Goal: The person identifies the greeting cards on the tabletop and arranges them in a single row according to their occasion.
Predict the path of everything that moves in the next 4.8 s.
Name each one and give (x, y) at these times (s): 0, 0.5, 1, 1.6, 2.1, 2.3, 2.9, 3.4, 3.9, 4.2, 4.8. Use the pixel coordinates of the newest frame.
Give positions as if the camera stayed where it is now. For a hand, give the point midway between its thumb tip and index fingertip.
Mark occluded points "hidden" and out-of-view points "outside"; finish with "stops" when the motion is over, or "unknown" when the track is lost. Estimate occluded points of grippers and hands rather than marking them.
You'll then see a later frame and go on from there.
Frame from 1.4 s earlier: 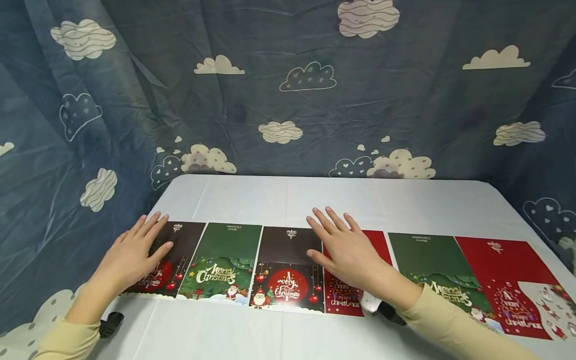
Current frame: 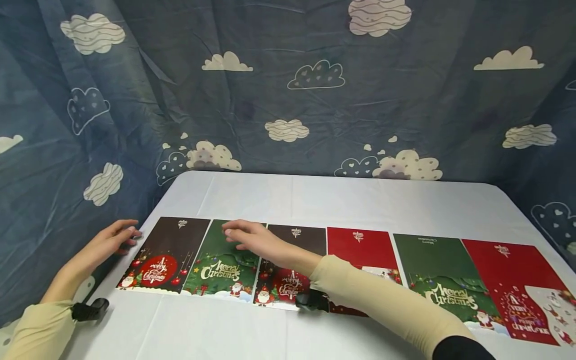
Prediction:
dark brown Christmas card: (167, 252) (167, 252) (167, 252) (168, 251) (169, 250) (166, 251) (168, 249) (168, 241) (180, 221) (185, 214) (194, 203)
left hand: (149, 225) (150, 226) (153, 227) (156, 228) (158, 228) (158, 233) (158, 232) (160, 227) (166, 213) (172, 208) (179, 201)
right hand: (234, 228) (214, 231) (205, 236) (205, 238) (206, 239) (205, 240) (208, 242) (204, 234) (217, 215) (222, 205) (227, 198)

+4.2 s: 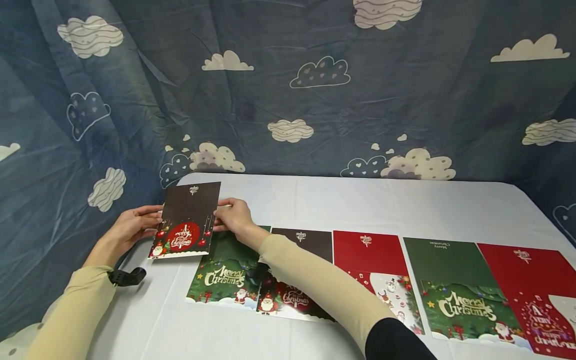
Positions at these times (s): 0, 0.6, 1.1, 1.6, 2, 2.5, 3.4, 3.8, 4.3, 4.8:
dark brown Christmas card: (187, 218) (196, 207) (200, 204) stops
left hand: (174, 212) (182, 204) (188, 201) (183, 192) (179, 190) (179, 190) (179, 191) (176, 189) (183, 189) (219, 210)
right hand: (224, 209) (230, 201) (234, 198) (233, 196) (233, 195) (233, 197) (232, 199) (232, 198) (242, 193) (272, 216)

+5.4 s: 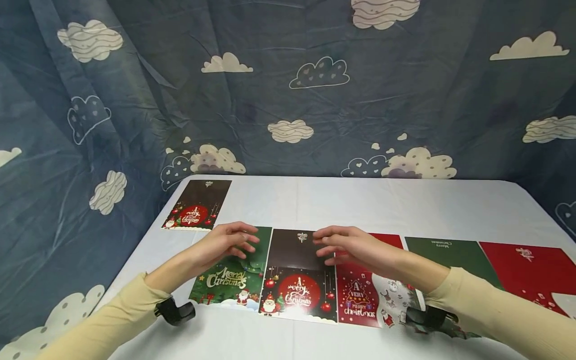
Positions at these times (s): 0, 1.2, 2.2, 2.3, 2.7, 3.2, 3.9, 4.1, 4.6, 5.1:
dark brown Christmas card: (301, 270) (301, 270) (300, 267) (298, 267) (298, 266) (296, 263) (288, 247) (284, 241) (275, 227) (264, 217)
left hand: (262, 233) (276, 255) (277, 255) (276, 254) (275, 253) (273, 249) (264, 238) (262, 234) (253, 221) (243, 212)
right hand: (325, 239) (341, 263) (344, 259) (345, 257) (338, 256) (336, 258) (327, 240) (325, 234) (315, 220) (303, 210)

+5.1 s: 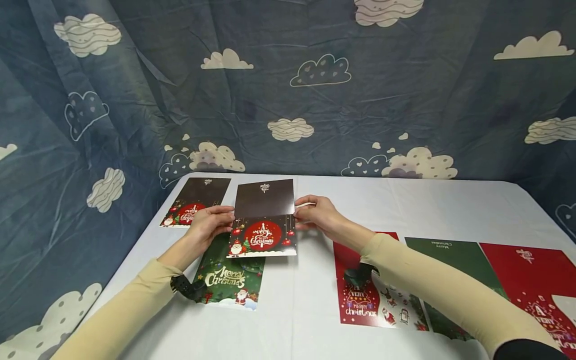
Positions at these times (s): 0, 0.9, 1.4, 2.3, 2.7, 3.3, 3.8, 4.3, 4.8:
dark brown Christmas card: (264, 216) (248, 203) stops
left hand: (243, 211) (229, 199) (227, 194) (230, 194) (230, 194) (235, 204) (224, 226) (212, 244) (212, 248)
right hand: (302, 209) (285, 197) (282, 197) (283, 198) (287, 195) (293, 209) (297, 234) (278, 265) (270, 272)

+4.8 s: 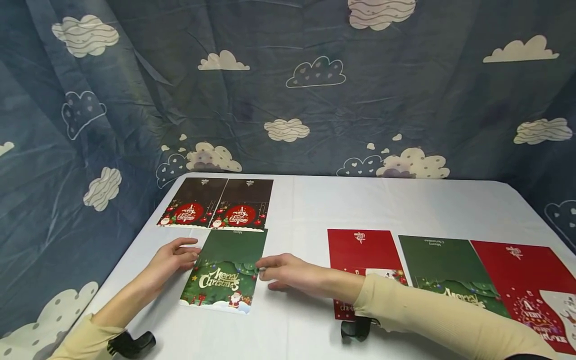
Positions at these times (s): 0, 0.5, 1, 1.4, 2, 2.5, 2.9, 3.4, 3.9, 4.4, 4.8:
green Christmas card: (225, 265) (228, 271) (232, 274) (238, 275) (252, 256) (277, 233) (289, 217) (300, 205) stops
left hand: (208, 247) (210, 257) (214, 260) (220, 262) (234, 247) (255, 225) (267, 212) (279, 203) (279, 194) (276, 193) (274, 193)
right hand: (266, 269) (269, 274) (279, 268) (280, 268) (293, 250) (315, 228) (325, 212) (335, 199) stops

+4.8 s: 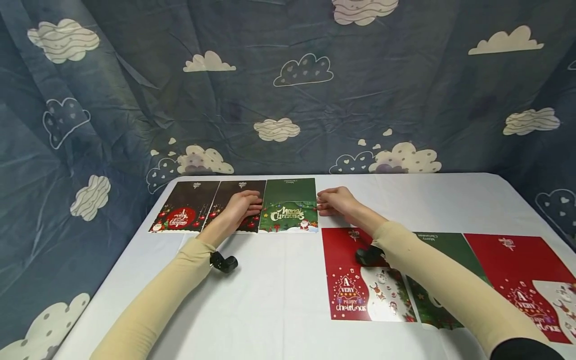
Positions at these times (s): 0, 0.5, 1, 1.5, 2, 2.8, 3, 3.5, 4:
left hand: (267, 194) (269, 200) (267, 199) (272, 205) (291, 226) (322, 255) (329, 260) (331, 257) (332, 267)
right hand: (327, 195) (326, 199) (330, 194) (345, 197) (378, 216) (409, 249) (406, 256) stops

